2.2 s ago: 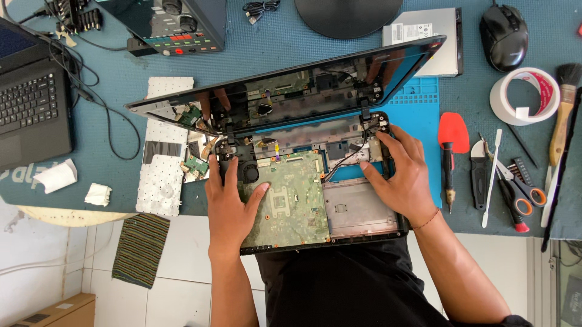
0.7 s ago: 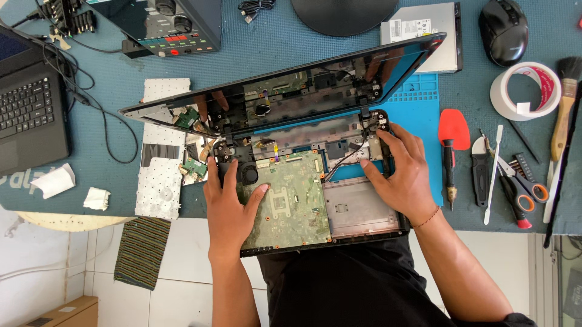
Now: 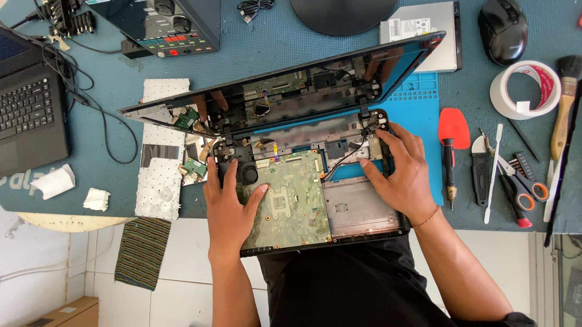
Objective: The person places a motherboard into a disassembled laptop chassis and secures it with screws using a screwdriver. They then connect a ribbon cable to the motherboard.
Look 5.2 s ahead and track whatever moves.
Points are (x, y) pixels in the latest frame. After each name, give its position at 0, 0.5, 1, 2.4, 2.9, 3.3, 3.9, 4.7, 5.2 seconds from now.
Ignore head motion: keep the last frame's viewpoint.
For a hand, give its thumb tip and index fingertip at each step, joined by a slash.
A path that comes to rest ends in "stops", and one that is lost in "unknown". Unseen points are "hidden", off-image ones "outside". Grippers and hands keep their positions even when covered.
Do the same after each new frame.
black and red screwdriver: (448, 169) (448, 169) (448, 169) (447, 170) (471, 141) (461, 69) (446, 61) (404, 175) (387, 181)
left hand: (263, 184)/(235, 160) (263, 185)/(234, 160) (261, 186)/(234, 160) (432, 233)/(434, 197) (451, 184)/(451, 157) (427, 151)/(415, 112) (429, 166)/(421, 130) (370, 206)/(372, 195) (342, 205)/(347, 202)
right hand: (363, 158)/(378, 131) (362, 158)/(377, 132) (365, 156)/(377, 131) (442, 190)/(444, 179) (445, 165)/(459, 157) (441, 89)/(444, 77) (431, 79)/(437, 71) (400, 182)/(393, 175) (384, 190)/(379, 182)

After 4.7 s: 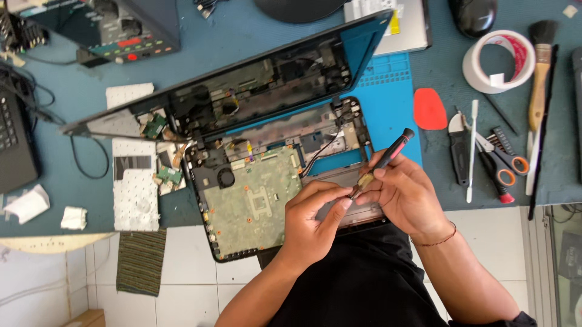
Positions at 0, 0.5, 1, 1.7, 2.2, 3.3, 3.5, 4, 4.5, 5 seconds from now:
black and red screwdriver: (382, 163) (364, 171) (352, 180) (342, 191) (330, 195) (334, 203) (326, 196) (255, 183) (207, 157) (204, 152)
left hand: (349, 199)/(350, 188) (320, 201)/(326, 198) (303, 202)/(309, 201) (308, 210)/(307, 204) (280, 214)/(281, 208) (292, 228)/(276, 227) (295, 236)/(266, 198) (247, 197)/(220, 171) (241, 193)/(218, 169) (243, 192)/(219, 170)
right hand: (379, 171)/(372, 164) (364, 180)/(358, 172) (344, 191)/(342, 180) (330, 203)/(328, 191) (323, 207)/(321, 198) (331, 212)/(329, 203) (328, 202)/(323, 196) (257, 196)/(252, 187) (215, 164)/(211, 157) (216, 157)/(206, 151)

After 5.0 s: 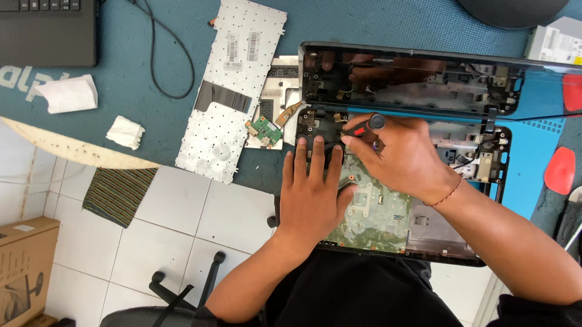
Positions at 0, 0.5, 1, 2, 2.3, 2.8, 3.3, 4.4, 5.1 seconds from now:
black and red screwdriver: (361, 129) (362, 115) (361, 116) (354, 133) (354, 132) (354, 128) (370, 138) (417, 160) (360, 130)
left hand: (357, 183)/(338, 148) (352, 178)/(337, 148) (350, 178)/(338, 148) (352, 178)/(338, 146) (352, 179)/(338, 146) (352, 180)/(338, 147) (346, 180)/(333, 147) (351, 183)/(338, 150) (365, 195)/(343, 153)
right hand: (351, 136)/(346, 125) (350, 127)/(353, 117) (349, 128)/(354, 119) (346, 139)/(347, 132) (345, 142)/(346, 131) (348, 136)/(346, 129) (355, 143)/(349, 135) (386, 167)/(414, 142) (348, 142)/(360, 122)

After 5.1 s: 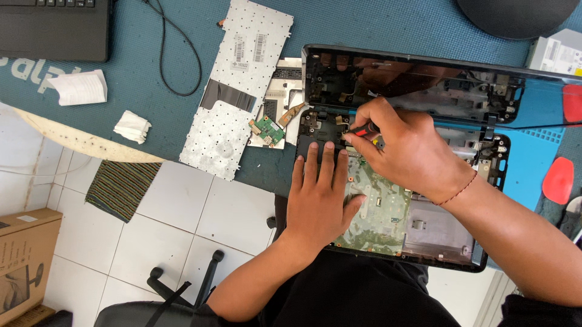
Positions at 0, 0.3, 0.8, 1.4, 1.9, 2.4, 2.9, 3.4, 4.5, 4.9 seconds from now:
right hand: (349, 143)/(360, 123) (348, 142)/(360, 123) (339, 143)/(349, 140) (351, 140)/(351, 128) (335, 149)/(357, 129) (349, 148)/(346, 130) (349, 139)/(355, 114) (342, 141)/(356, 114) (351, 146)/(360, 130) (342, 140)/(363, 117)

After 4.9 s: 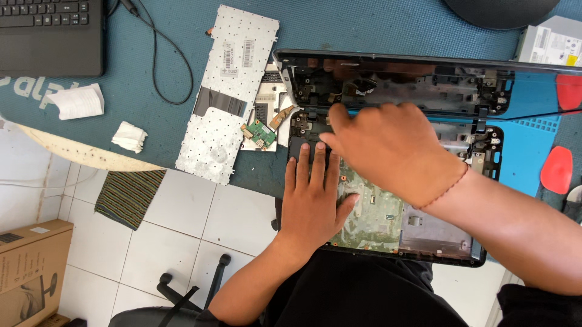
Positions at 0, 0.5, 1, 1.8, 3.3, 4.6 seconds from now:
black and red screwdriver: hidden hidden hidden hidden (438, 226) (434, 261)
left hand: (358, 193)/(334, 154) (358, 194)/(333, 152) (357, 193)/(333, 154) (357, 194)/(330, 152) (402, 234)/(404, 216) (402, 256)/(403, 251)
right hand: (329, 140)/(349, 117) (341, 148)/(337, 133) (326, 132)/(349, 121) (328, 144)/(338, 119) (447, 237)/(454, 227) (443, 272)/(447, 259)

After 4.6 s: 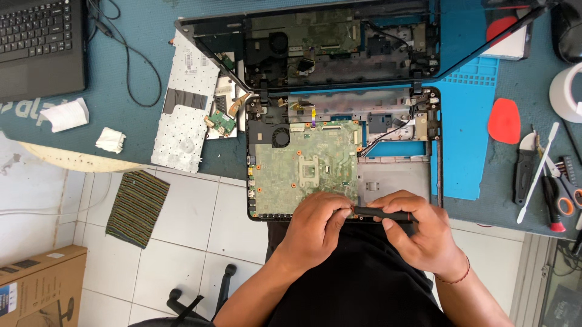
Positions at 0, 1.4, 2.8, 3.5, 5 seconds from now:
black and red screwdriver: (377, 213) (389, 196) (440, 171) (427, 164) hidden
left hand: (346, 211)/(349, 207) (333, 195)/(329, 189) (295, 171)/(282, 153) (272, 158)/(270, 151) (353, 217)/(347, 214)
right hand: (387, 221)/(388, 208) (409, 202)/(412, 197) (461, 167)/(455, 172) (447, 164)/(442, 166) (367, 222)/(362, 226)

